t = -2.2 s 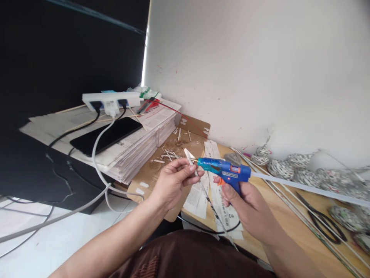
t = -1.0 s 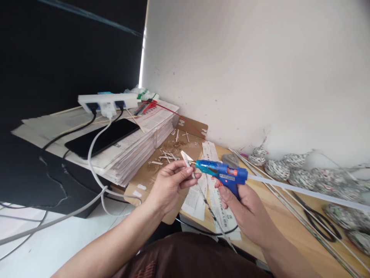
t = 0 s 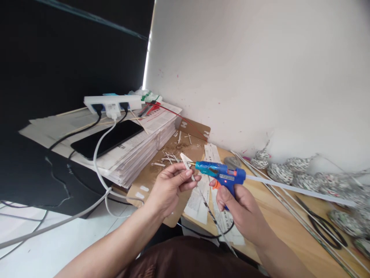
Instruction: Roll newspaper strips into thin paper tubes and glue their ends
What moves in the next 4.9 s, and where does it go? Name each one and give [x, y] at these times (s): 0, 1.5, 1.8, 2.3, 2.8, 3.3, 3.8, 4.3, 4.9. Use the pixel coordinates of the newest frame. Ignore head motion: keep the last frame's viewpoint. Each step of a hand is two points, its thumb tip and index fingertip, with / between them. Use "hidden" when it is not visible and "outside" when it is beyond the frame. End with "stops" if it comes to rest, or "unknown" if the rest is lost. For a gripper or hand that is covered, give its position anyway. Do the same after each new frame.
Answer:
blue hot glue gun: [224, 175] hidden [186, 152] stops
thin rolled paper tube: [208, 208] [190, 213] [197, 216] [214, 212] [260, 233] [271, 223] [274, 227] [272, 228] [269, 231]
left hand: [192, 171]/[188, 168] [168, 179]/[164, 175] [174, 181]/[169, 177] [192, 176]/[187, 172] [220, 183]/[218, 180] [241, 190]/[237, 189] [247, 195]/[242, 192] [246, 195]/[242, 191] [248, 199]/[241, 197]

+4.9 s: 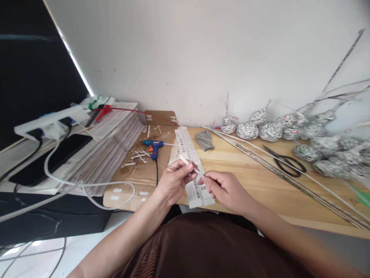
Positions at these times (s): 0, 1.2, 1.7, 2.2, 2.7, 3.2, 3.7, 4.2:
thin rolled paper tube: [212, 186] [213, 186] [216, 195] [217, 195] [272, 181] [277, 180] stops
newspaper strip with small print: [195, 159] [195, 159] [195, 159] [195, 159] [195, 159] [195, 159] [195, 159] [201, 167]
left hand: [194, 166]/[191, 166] [186, 160]/[186, 159] [188, 162]/[188, 157] [191, 163]/[189, 155] [179, 159]/[175, 152] [178, 167]/[179, 171] [186, 163]/[189, 169] [191, 166]/[190, 154]
right hand: [203, 179]/[205, 190] [203, 180]/[204, 184] [203, 179]/[200, 189] [207, 178]/[202, 190] [246, 165]/[238, 162] [213, 146]/[211, 142] [194, 156]/[199, 151] [200, 153]/[202, 154]

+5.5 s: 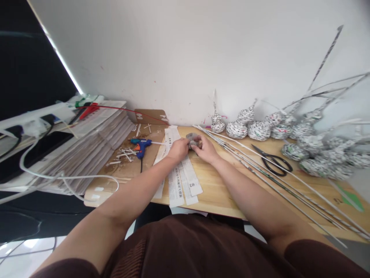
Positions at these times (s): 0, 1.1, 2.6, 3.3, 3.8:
newspaper strip with small print: [188, 170] [193, 168] [187, 154] [179, 145] [163, 104]
left hand: [187, 145]/[191, 146] [190, 156]/[191, 157] [182, 143]/[183, 140] [168, 125]/[165, 127] [156, 93]/[155, 92]
right hand: [192, 145]/[192, 141] [194, 140]/[199, 138] [187, 143]/[191, 150] [187, 143]/[191, 153] [187, 169]/[186, 172]

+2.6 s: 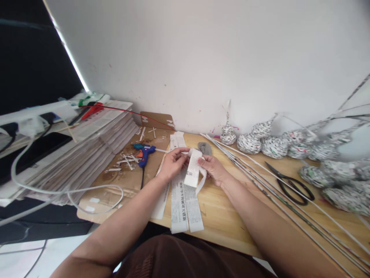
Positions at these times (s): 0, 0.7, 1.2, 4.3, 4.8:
newspaper strip with small print: [194, 168] [186, 158] [173, 112] [196, 228] [191, 260]
left hand: [189, 156]/[190, 152] [177, 136]/[172, 136] [166, 100]/[166, 98] [190, 265]/[186, 275] outside
right hand: [196, 158]/[199, 165] [196, 158]/[199, 168] [194, 189]/[192, 190] unknown

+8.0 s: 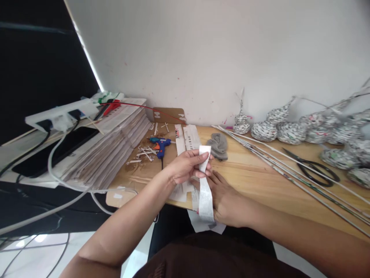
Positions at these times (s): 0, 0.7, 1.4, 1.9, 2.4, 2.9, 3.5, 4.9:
grey cloth: [218, 145] [218, 145] [218, 145] [218, 145] [218, 145] [218, 145] [220, 140] [219, 136]
newspaper strip with small print: [205, 189] [201, 179] [214, 179] [213, 183] [210, 182] [212, 181] [219, 183] [217, 181]
newspaper strip with bold headline: [193, 147] [194, 157] [196, 172] stops
left hand: [209, 154]/[213, 158] [210, 132]/[213, 135] [225, 142]/[228, 146] [224, 158]/[226, 167] [219, 160]/[221, 169] [220, 156]/[224, 164] [221, 147]/[226, 150] [218, 146]/[223, 147]

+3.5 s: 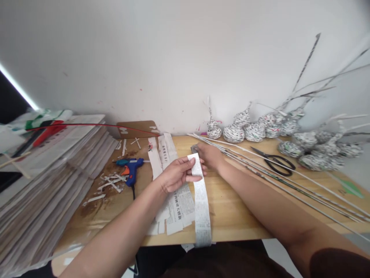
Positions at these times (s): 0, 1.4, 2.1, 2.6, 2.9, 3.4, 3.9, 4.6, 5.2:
newspaper strip with small print: [201, 202] [199, 200] [196, 200] [196, 199] [195, 200] [192, 199] stops
left hand: [197, 160]/[203, 162] [195, 159]/[200, 158] stops
right hand: [195, 149]/[197, 152] [197, 144]/[193, 141] [192, 153]/[187, 155] [192, 151]/[189, 154] [191, 151]/[191, 155] [190, 151]/[193, 155] [194, 158]/[193, 156] [192, 153]/[189, 157] [191, 151]/[192, 155]

